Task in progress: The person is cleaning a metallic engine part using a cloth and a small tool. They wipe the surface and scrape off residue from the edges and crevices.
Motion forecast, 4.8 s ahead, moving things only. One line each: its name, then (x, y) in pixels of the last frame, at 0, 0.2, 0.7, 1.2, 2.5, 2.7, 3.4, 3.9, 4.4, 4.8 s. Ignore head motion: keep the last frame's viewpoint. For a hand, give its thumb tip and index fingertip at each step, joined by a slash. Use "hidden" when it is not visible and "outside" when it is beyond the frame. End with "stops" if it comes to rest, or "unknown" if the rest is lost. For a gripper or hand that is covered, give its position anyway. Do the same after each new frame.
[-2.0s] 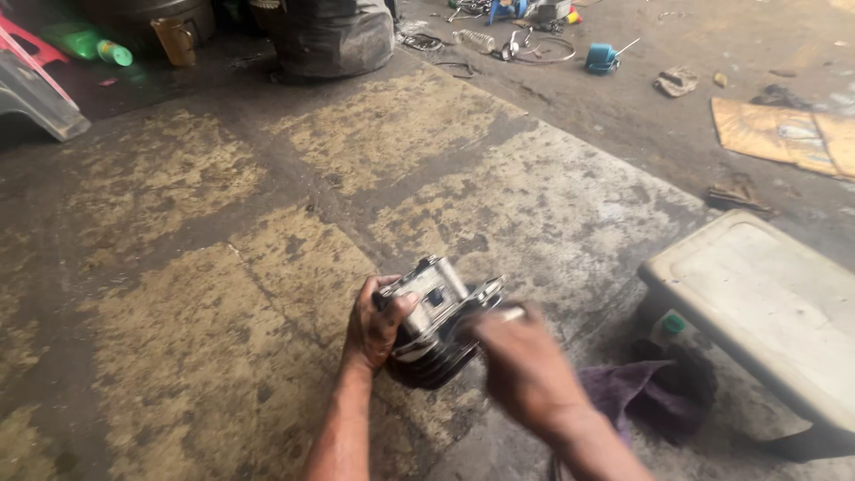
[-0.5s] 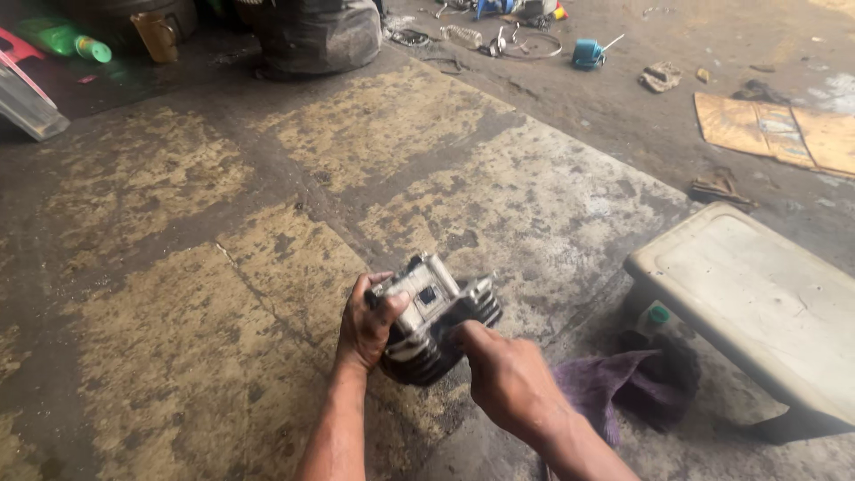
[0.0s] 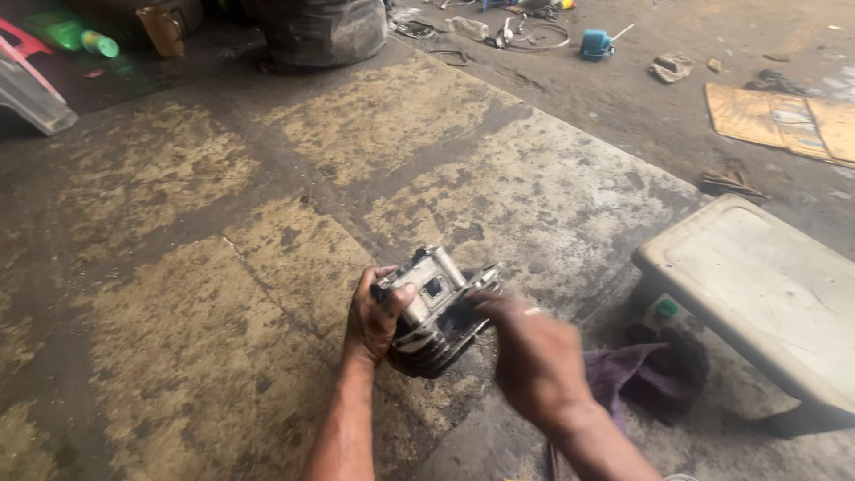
metal engine cylinder head: (436, 310) (438, 305) (448, 308) (450, 304) (477, 332) (482, 335) stops
small scraper blade: (489, 305) (482, 298) (525, 302) (508, 273) (548, 338) (553, 345) (543, 343) (541, 346) stops
left hand: (407, 290)/(399, 272) (410, 287)/(399, 270) (430, 285)/(402, 271) (430, 283)/(398, 271) (483, 338)/(442, 285) (497, 351)/(450, 290) stops
right hand: (488, 317)/(463, 312) (495, 317)/(479, 308) (533, 297)/(531, 281) (535, 282)/(521, 275) (583, 346)/(585, 338) (564, 349)/(565, 346) (555, 340)/(556, 346) (545, 340)/(548, 341) (545, 346)/(545, 346) (526, 363)/(526, 366)

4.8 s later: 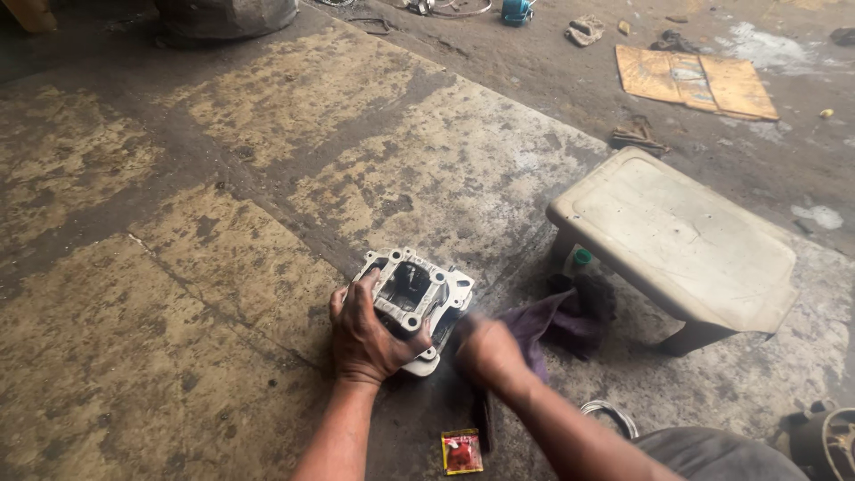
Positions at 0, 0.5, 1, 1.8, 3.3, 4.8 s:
right hand: (460, 326)/(461, 329) (472, 306)/(476, 307) (466, 319)/(462, 320) (456, 333)/(460, 338) (449, 344)/(459, 349) (458, 333)/(457, 335)

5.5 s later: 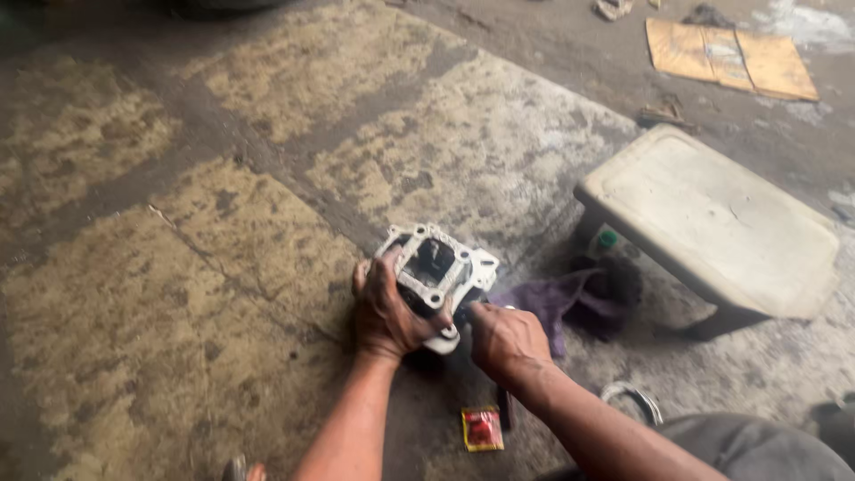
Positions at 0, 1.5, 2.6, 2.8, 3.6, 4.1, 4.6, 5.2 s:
red and yellow sachet: (482, 428) (482, 428) (482, 428) (482, 428) (482, 428) (482, 428) (482, 428) (448, 455)
white printed packet: hidden hidden (473, 462) (473, 462) (473, 462) (473, 462) (473, 462) outside
right hand: (473, 325)/(472, 320) (470, 320)/(477, 317) (465, 316)/(465, 315) (458, 312)/(460, 322) (468, 309)/(467, 310) (464, 311)/(466, 313) (476, 430)/(483, 391) (464, 469)/(481, 437)

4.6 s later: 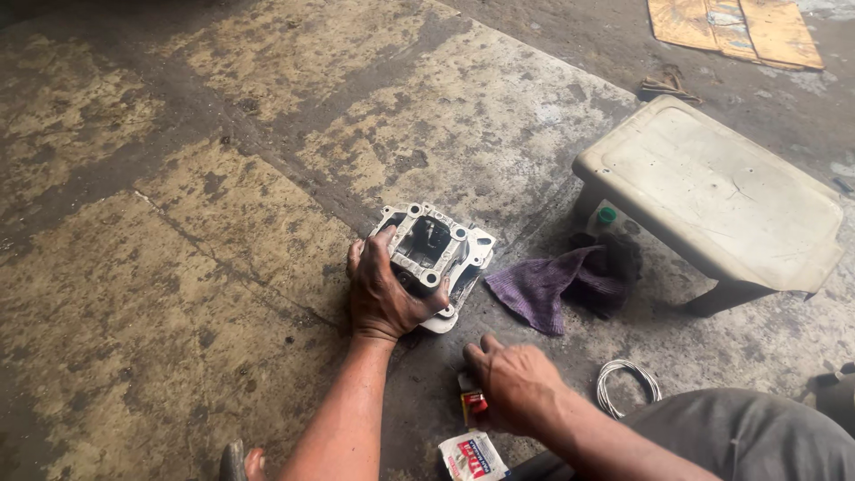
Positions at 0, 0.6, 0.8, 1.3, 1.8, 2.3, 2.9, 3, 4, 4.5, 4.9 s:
red and yellow sachet: (474, 404) (449, 431) (441, 440) hidden hidden hidden hidden hidden hidden hidden hidden
white printed packet: (473, 457) (445, 461) (446, 420) hidden hidden hidden hidden hidden hidden hidden hidden
right hand: (479, 406)/(485, 368) (468, 444)/(484, 413) (461, 442)/(461, 432) (520, 382)/(501, 359) (525, 355)/(491, 334) (482, 289)/(478, 288) (476, 298)/(477, 300) (472, 295)/(478, 295) (467, 302)/(470, 292) (484, 290)/(484, 293) (481, 291)/(489, 303)

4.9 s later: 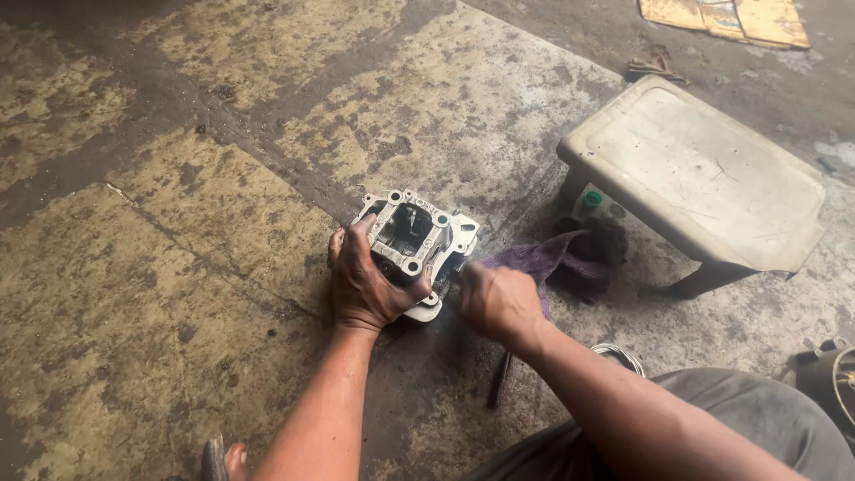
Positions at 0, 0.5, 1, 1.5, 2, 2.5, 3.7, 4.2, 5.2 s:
small scraper blade: (464, 271) (468, 262) (462, 272) (456, 283) (450, 284) (449, 285) hidden hidden (453, 273)
right hand: (468, 277)/(476, 288) (474, 275)/(476, 274) (457, 297)/(461, 296) (456, 287)/(465, 295) (454, 291)/(458, 305) (451, 287)/(458, 304) (446, 276)/(455, 290) (454, 278)/(456, 287) (454, 278)/(462, 298)

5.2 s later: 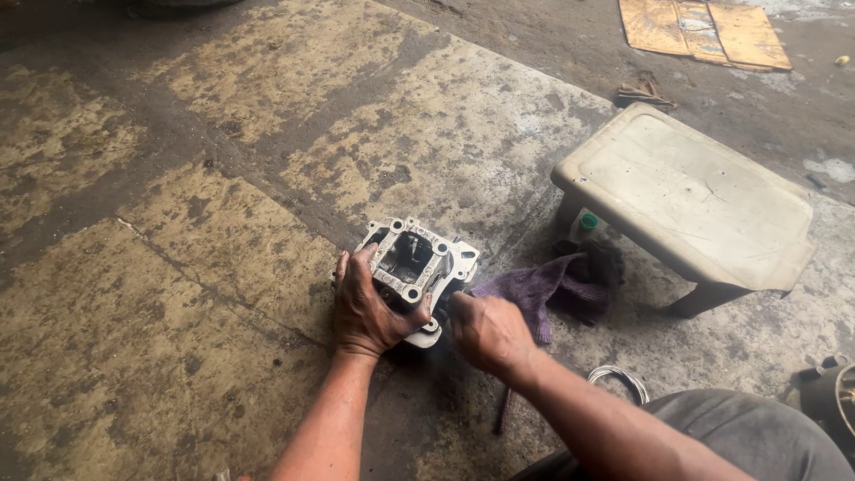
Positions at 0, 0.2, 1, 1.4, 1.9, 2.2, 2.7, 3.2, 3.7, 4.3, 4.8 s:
right hand: (455, 307)/(463, 327) (458, 305)/(457, 300) (452, 304)/(451, 312) (451, 307)/(458, 313) (451, 307)/(456, 312) (449, 300)/(449, 309) (449, 300)/(456, 309) (448, 296)/(453, 302) (450, 297)/(458, 307) (450, 297)/(459, 311) (465, 292)/(466, 309)

